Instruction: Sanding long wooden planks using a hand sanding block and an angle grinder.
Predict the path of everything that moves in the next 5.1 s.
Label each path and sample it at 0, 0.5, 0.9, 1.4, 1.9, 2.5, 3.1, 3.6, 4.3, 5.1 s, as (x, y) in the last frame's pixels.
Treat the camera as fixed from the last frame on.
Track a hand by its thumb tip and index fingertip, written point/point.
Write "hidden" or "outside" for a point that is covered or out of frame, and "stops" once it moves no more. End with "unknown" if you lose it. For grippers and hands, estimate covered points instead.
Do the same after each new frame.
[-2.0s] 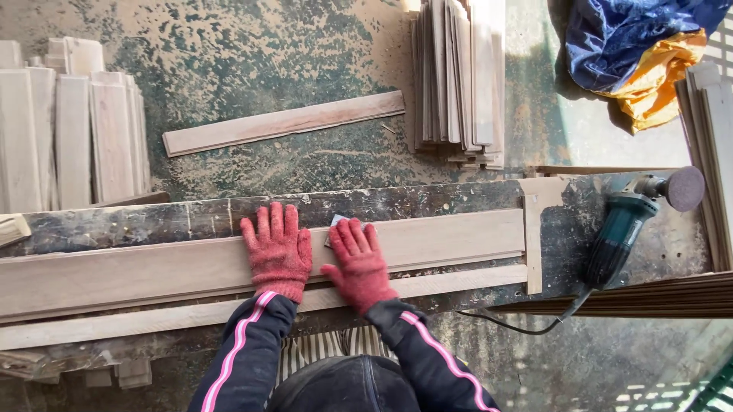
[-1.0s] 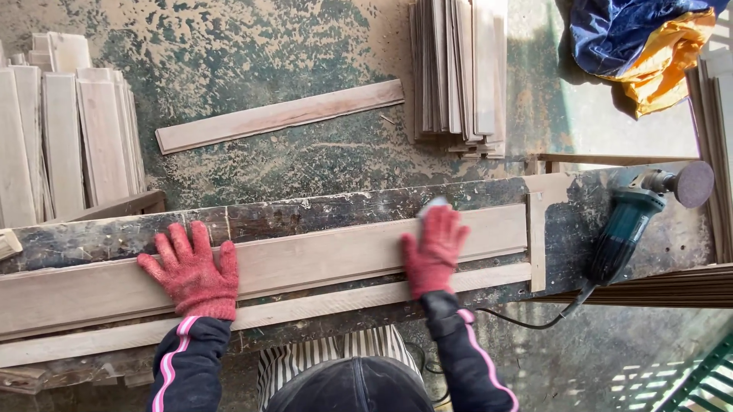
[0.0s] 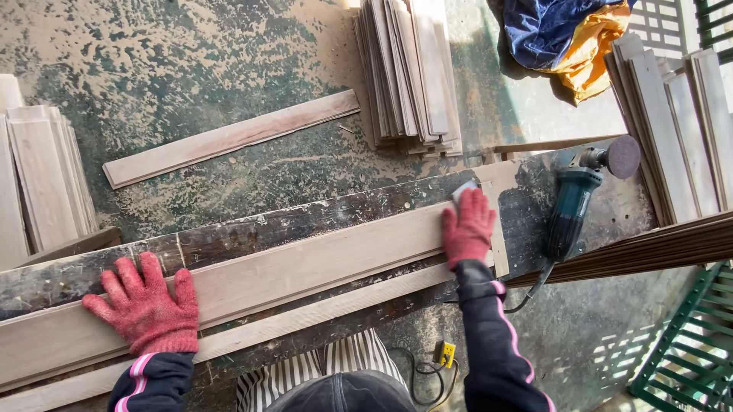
small pale blue sanding block: (467, 196) (466, 204) (457, 210) (331, 246) (354, 230) (318, 243) (382, 235) (379, 263) (278, 283) (441, 229)
right hand: (439, 211)/(458, 189) (437, 216)/(462, 200) (430, 224)/(460, 206) (300, 292)/(325, 245) (319, 272)/(340, 233) (292, 287)/(307, 245) (351, 269)/(366, 238) (334, 298)/(346, 265) (270, 329)/(266, 291) (423, 247)/(428, 229)

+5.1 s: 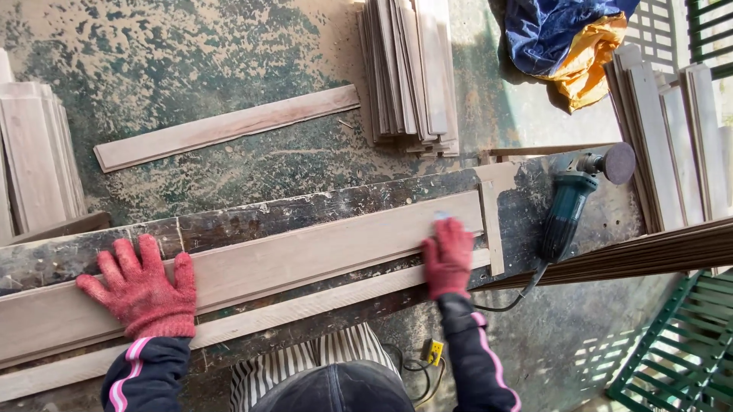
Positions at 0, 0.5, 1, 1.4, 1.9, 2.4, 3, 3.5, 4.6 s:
small pale blue sanding block: (446, 223) (426, 226) (236, 268) (356, 243) outside (70, 327) outside outside outside
left hand: (188, 258)/(148, 241) (188, 257)/(146, 240) (194, 253)/(156, 234) (11, 333)/outside outside outside outside outside outside
right hand: (426, 241)/(432, 223) (409, 247)/(413, 227) (235, 314)/(226, 284) (353, 285)/(341, 257) outside (107, 383)/(74, 352) outside outside outside

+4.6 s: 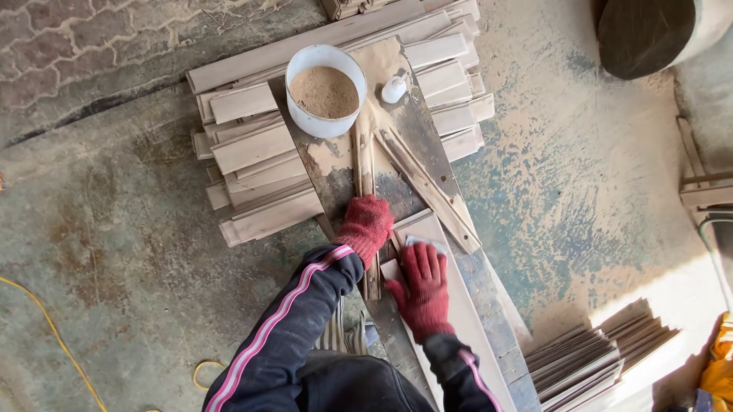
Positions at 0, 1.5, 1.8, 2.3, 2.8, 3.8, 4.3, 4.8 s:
small pale blue sanding block: (425, 247) (426, 218) (478, 340) (435, 220) (476, 321) (492, 312) (457, 217) (453, 191)
left hand: (387, 223)/(383, 225) (388, 213)/(385, 212) (381, 197)/(381, 203) (387, 202)/(385, 198) (393, 197)/(389, 201) (388, 203)/(386, 203) (386, 205)/(387, 208) (392, 201)/(390, 200)
right hand: (381, 280)/(403, 246) (391, 254)/(417, 219) (447, 365)/(467, 338) (402, 255)/(422, 218) (446, 351)/(466, 315) (457, 330)/(476, 302) (421, 244)/(440, 214) (414, 212)/(438, 184)

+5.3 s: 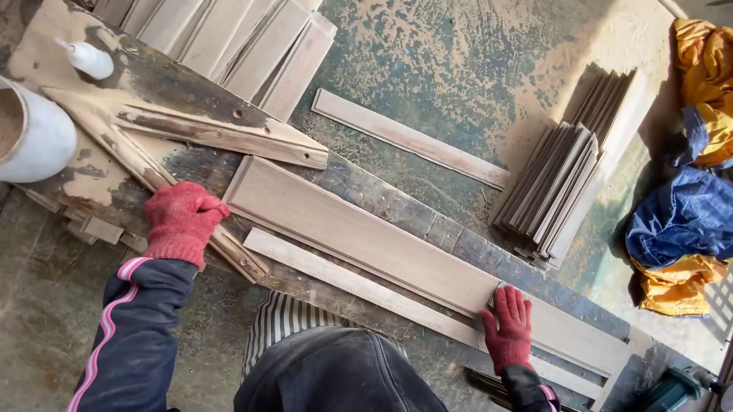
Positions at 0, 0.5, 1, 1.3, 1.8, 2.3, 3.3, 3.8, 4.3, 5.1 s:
small pale blue sanding block: (504, 295) (324, 206) (266, 230) (241, 214) (244, 197) (423, 269) (420, 278) (433, 282) (407, 264) (451, 258)
left hand: (219, 215)/(220, 214) (235, 218)/(233, 222) (231, 220)/(234, 219) (228, 219)/(229, 218) (234, 219)/(233, 223) (237, 226)/(235, 228) (231, 222)/(234, 221) (240, 218)/(232, 217) (241, 216)/(229, 213) (231, 220)/(223, 200)
right hand: (476, 309)/(493, 285) (287, 256)/(296, 208) (243, 284)/(242, 237) (208, 266)/(213, 217) (214, 242)/(224, 199) (395, 291)/(412, 262) (392, 293)/(415, 267) (397, 300)/(418, 276) (379, 286)/(393, 260) (404, 273)/(433, 246)

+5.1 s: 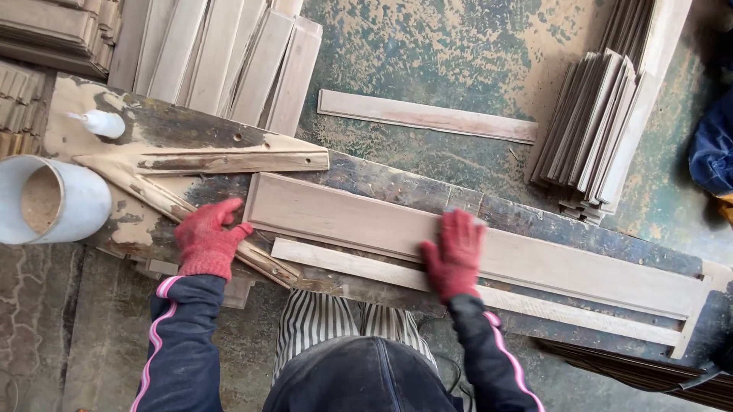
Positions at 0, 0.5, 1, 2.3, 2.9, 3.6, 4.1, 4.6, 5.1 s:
small pale blue sanding block: (462, 222) (325, 203) (408, 233) (489, 225) (491, 245) (570, 274) (559, 285) (442, 243) (332, 229)
left hand: (249, 228)/(238, 211) (250, 227)/(246, 215) (251, 225)/(251, 211) (235, 229)/(228, 212) (233, 229)/(226, 217) (235, 230)/(230, 217) (233, 231)/(229, 216) (246, 225)/(233, 227) (248, 226)/(232, 228)
right hand: (417, 245)/(441, 213) (277, 235)/(300, 195) (363, 237)/(387, 212) (468, 239)/(480, 217) (468, 254)/(481, 236) (543, 273)/(557, 264) (528, 285)/(547, 272) (419, 276)/(422, 250) (319, 286)/(316, 244)

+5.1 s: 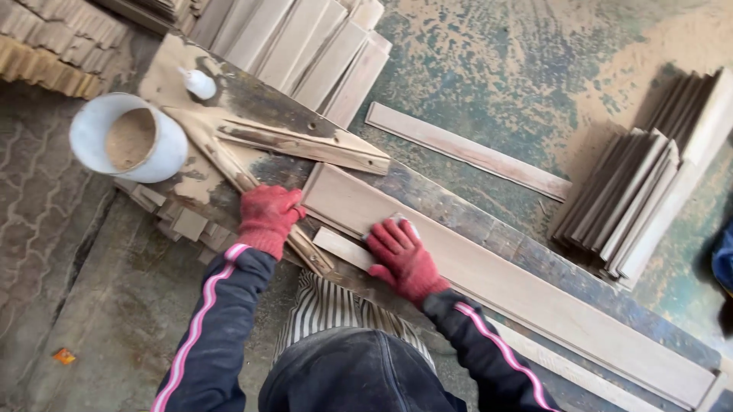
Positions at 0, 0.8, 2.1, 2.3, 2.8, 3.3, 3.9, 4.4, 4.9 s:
small pale blue sanding block: (393, 230) (302, 185) (459, 254) (366, 196) (454, 251) (421, 222) (397, 207) (365, 231) (380, 210)
left hand: (305, 208)/(290, 206) (305, 214)/(293, 215) (301, 212)/(287, 215) (299, 212)/(287, 216) (297, 210)/(284, 214) (299, 208)/(282, 214) stops
right hand: (370, 279)/(374, 240) (276, 229)/(284, 195) (432, 248)/(464, 242) (331, 212)/(359, 187) (422, 245)/(450, 236) (396, 228)/(420, 212) (369, 213)/(393, 195) (345, 247)/(362, 225) (357, 228)/(374, 207)

